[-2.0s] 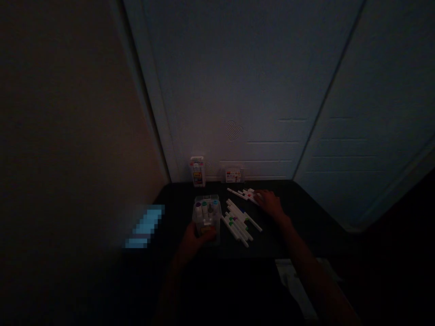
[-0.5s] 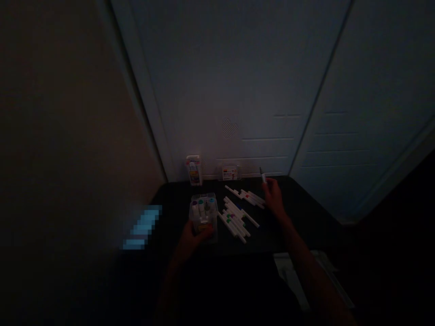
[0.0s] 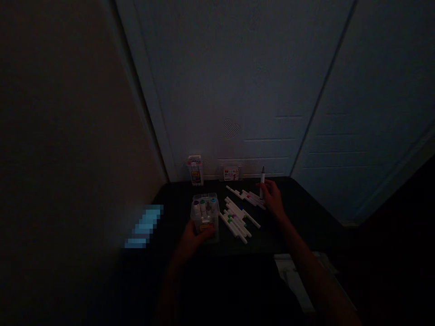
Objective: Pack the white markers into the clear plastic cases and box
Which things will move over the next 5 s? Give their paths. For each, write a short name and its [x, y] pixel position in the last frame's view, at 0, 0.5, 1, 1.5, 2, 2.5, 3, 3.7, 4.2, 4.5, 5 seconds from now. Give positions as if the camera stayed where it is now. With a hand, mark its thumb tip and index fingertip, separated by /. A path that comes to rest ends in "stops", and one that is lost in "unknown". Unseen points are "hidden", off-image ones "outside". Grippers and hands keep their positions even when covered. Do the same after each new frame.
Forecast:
white marker with gray cap: [262, 182] [256, 185] [255, 186] [219, 188] [208, 204] hidden hidden hidden hidden hidden hidden
white marker with yellow cap: hidden hidden hidden [267, 204] [267, 204] [267, 204] [267, 204] [268, 203] [272, 194] [285, 189] [289, 192]
right hand: [262, 183]/[261, 182] [256, 185]/[255, 183] [253, 185]/[255, 183] [217, 190]/[220, 186] [204, 205]/[204, 199] [201, 210]/[202, 203] [216, 197]/[214, 193] [275, 210]/[276, 207] [283, 205]/[281, 205] [291, 202]/[288, 204] [274, 205]/[274, 202]

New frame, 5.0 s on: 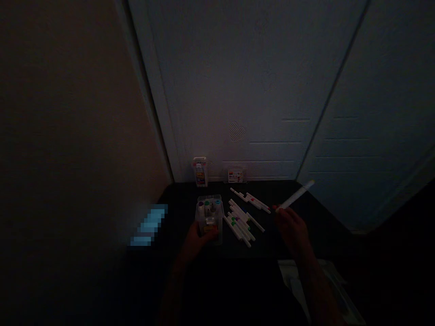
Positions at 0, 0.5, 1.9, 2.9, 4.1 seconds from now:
white marker with yellow cap: [296, 197] [250, 185] [212, 207] stops
right hand: [279, 209]/[280, 206] [237, 193]/[233, 191] [212, 206]/[206, 202] [239, 201]/[235, 197] [227, 220]/[236, 193]

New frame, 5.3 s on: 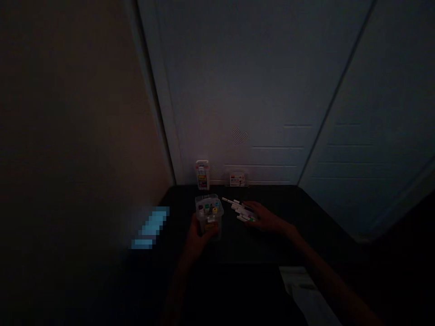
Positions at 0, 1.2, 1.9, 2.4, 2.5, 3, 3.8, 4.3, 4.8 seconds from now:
clear plastic marker box: [209, 216] [197, 193] [200, 194] stops
bunch of white markers: [243, 211] [244, 209] [245, 210] [246, 210] [246, 209] [245, 209] [252, 218] stops
left hand: [216, 227]/[206, 212] [207, 206]/[188, 182] [207, 199]/[189, 178] [209, 201]/[187, 171] [209, 201]/[186, 170] [206, 199]/[198, 180] [203, 194]/[196, 182] [201, 188]/[197, 183] [199, 187]/[198, 181]
right hand: [246, 225]/[242, 203] [245, 222]/[242, 202] [245, 221]/[243, 200] [245, 221]/[243, 201] [245, 221]/[243, 201] [245, 222]/[244, 203] [250, 206]/[246, 206] [244, 205]/[241, 206] [256, 195]/[251, 194]

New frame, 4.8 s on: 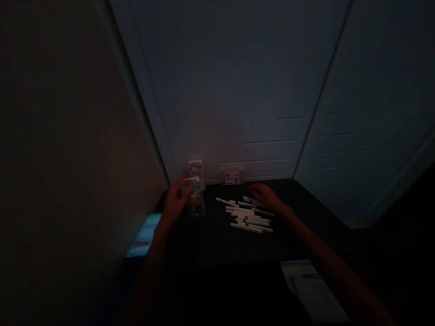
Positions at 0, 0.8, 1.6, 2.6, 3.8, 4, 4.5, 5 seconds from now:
flat clear hinged case: [233, 177] [233, 175] [234, 196] [210, 241] [204, 234] stops
left hand: [192, 188]/[190, 182] [186, 184]/[182, 175] [198, 230]/[196, 219] [198, 246]/[201, 223] [207, 244]/[195, 224] [203, 242]/[195, 222] [189, 241]/[192, 221] [193, 241]/[192, 220]
right hand: [251, 192]/[247, 191] [239, 176]/[237, 165] [244, 205]/[243, 195] [214, 265]/[212, 264] [208, 247]/[201, 249] [209, 249]/[201, 249] [224, 253]/[222, 244] [228, 251]/[227, 251]

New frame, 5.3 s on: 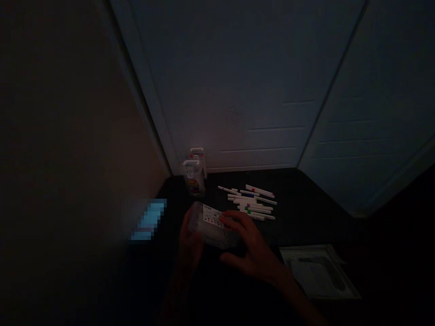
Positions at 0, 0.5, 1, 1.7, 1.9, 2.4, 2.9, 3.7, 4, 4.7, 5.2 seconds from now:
flat clear hinged case: [213, 226] [223, 229] [221, 230] [219, 238] [220, 231] [218, 225] [215, 219] [215, 221] [210, 223] [217, 218] [217, 218]
slim white marker: [250, 216] hidden hidden hidden hidden [252, 207] [256, 205] [232, 194] [214, 210] [193, 229] [192, 226]
left hand: [199, 229]/[196, 206] [186, 221]/[203, 206] [193, 216]/[189, 208] [192, 219]/[192, 212] [192, 217]/[191, 210] [189, 217]/[188, 210] [187, 214]/[183, 209] [187, 217]/[183, 210] [186, 218]/[183, 210] [187, 219]/[185, 212] [189, 219]/[186, 213]
right hand: [221, 257]/[221, 220] [250, 211]/[237, 204] [254, 212]/[244, 207] [251, 206]/[244, 211] [255, 203]/[248, 206] [258, 208]/[254, 204] [262, 207]/[258, 206] [233, 191]/[230, 187] [213, 209]/[213, 204] [193, 227]/[190, 229] [195, 238]/[190, 231]

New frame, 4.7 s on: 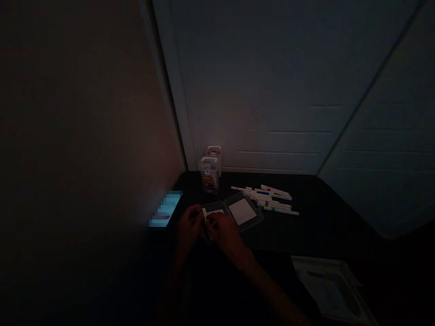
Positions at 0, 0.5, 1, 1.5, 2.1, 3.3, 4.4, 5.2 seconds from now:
slim white marker: hidden hidden hidden [285, 211] [275, 208] stops
left hand: [202, 213]/[200, 206] [203, 213]/[200, 207] [206, 214]/[202, 207] [206, 213]/[203, 208] [207, 213]/[205, 209] [210, 215]/[206, 211] [204, 214]/[210, 212] [208, 214]/[208, 209]
right hand: [207, 221]/[204, 223] [208, 232]/[204, 225] [210, 233]/[206, 225] [240, 210]/[236, 206] [273, 211]/[271, 204] [280, 207]/[277, 205] [278, 207]/[273, 198] [276, 207]/[273, 201]

